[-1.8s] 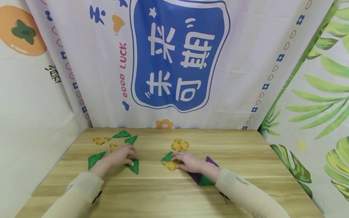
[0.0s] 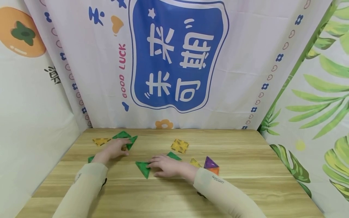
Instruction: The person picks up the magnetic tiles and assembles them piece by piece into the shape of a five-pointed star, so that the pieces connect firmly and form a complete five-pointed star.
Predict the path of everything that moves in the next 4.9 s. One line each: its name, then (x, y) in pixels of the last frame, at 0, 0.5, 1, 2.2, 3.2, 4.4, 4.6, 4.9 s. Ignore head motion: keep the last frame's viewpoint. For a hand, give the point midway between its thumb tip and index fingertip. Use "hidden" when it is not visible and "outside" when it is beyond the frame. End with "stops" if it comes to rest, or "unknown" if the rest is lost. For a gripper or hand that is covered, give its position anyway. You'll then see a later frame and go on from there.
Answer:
green triangular magnetic tile: (144, 168) (149, 167) hidden (151, 166) hidden (150, 168) (151, 170) (151, 171)
green triangular magnetic tile: (131, 142) (132, 143) (134, 149) (137, 159) (144, 164) (143, 169) (144, 171) (144, 174)
yellow triangular magnetic tile: (114, 149) (114, 149) (114, 149) (114, 149) (114, 149) (118, 150) (118, 150) (123, 150)
left hand: (126, 147) (127, 150) (127, 156) (133, 157) (139, 162) (111, 150) (112, 150) (117, 150)

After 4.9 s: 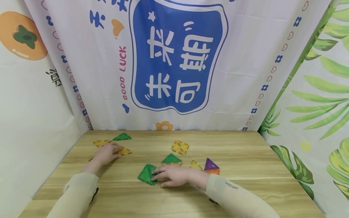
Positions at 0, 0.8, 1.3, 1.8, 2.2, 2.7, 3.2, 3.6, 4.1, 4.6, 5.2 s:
yellow triangular magnetic tile: (124, 151) (142, 150) (152, 150) (152, 151) (152, 151) (152, 151) (152, 154) stops
green triangular magnetic tile: (123, 137) (123, 137) (123, 137) (123, 137) (123, 137) (125, 136) (126, 137) (131, 139) (138, 140) (148, 142) (154, 145)
left hand: (118, 152) (135, 151) (145, 151) (142, 146) (128, 142) (122, 141) (122, 143) (126, 145) (133, 146) (141, 149) (145, 152)

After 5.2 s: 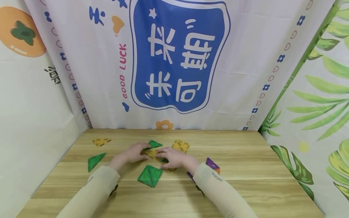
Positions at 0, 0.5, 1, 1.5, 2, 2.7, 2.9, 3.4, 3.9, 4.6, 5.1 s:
green triangular magnetic tile: (95, 160) (95, 160) (95, 160) (96, 160) (101, 159) (119, 160) (124, 160) (131, 161) stops
yellow triangular magnetic tile: (100, 142) (100, 142) (100, 142) (100, 142) (100, 142) (100, 142) (100, 142) (100, 142) (101, 141) (106, 146) (107, 148)
left hand: (145, 151) (140, 152) (114, 154) (89, 158) (96, 160) (114, 159) (119, 159) (125, 158) (105, 148) (102, 154) (101, 157)

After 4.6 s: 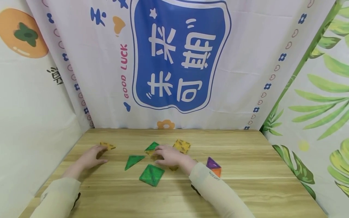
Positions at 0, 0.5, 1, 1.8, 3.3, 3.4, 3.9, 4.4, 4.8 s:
green triangular magnetic tile: (133, 160) (132, 161) (133, 162) (132, 162) (135, 158) (135, 158) (138, 156) (138, 156) (134, 157)
yellow triangular magnetic tile: (107, 146) (108, 148) (109, 149) (111, 152) (111, 156) (111, 156) (112, 156) (118, 158) (122, 158)
left hand: (103, 154) (103, 156) (104, 157) (106, 151) (107, 155) (107, 155) (107, 155) (114, 157) (118, 157)
right hand: (149, 158) (136, 164) (136, 168) (131, 168) (136, 161) (135, 160) (136, 160) (138, 159) (133, 161)

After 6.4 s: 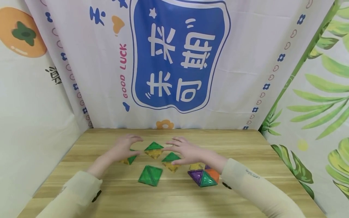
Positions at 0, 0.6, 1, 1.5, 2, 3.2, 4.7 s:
left hand: (138, 147) (177, 162) (188, 167) (190, 167) (191, 166) (190, 162) (195, 162)
right hand: (163, 156) (196, 161) (202, 165) (205, 164) (204, 163) (206, 159) (202, 160)

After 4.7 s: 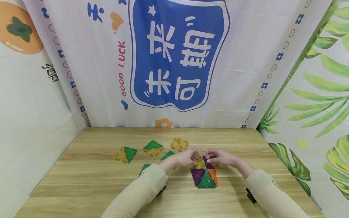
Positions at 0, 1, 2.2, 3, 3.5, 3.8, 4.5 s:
multicolored five-triangle tile assembly: (205, 171) (203, 173) (202, 174) (193, 177) stops
green and yellow two-tile square: (168, 156) (168, 156) (171, 159) (172, 154) (184, 145) (191, 145) (186, 154)
left hand: (194, 160) (173, 154) (167, 155) (167, 146) (177, 139) (181, 139) (177, 147)
right hand: (200, 158) (196, 169) (194, 170) (188, 170) (193, 151) (194, 145) (185, 146)

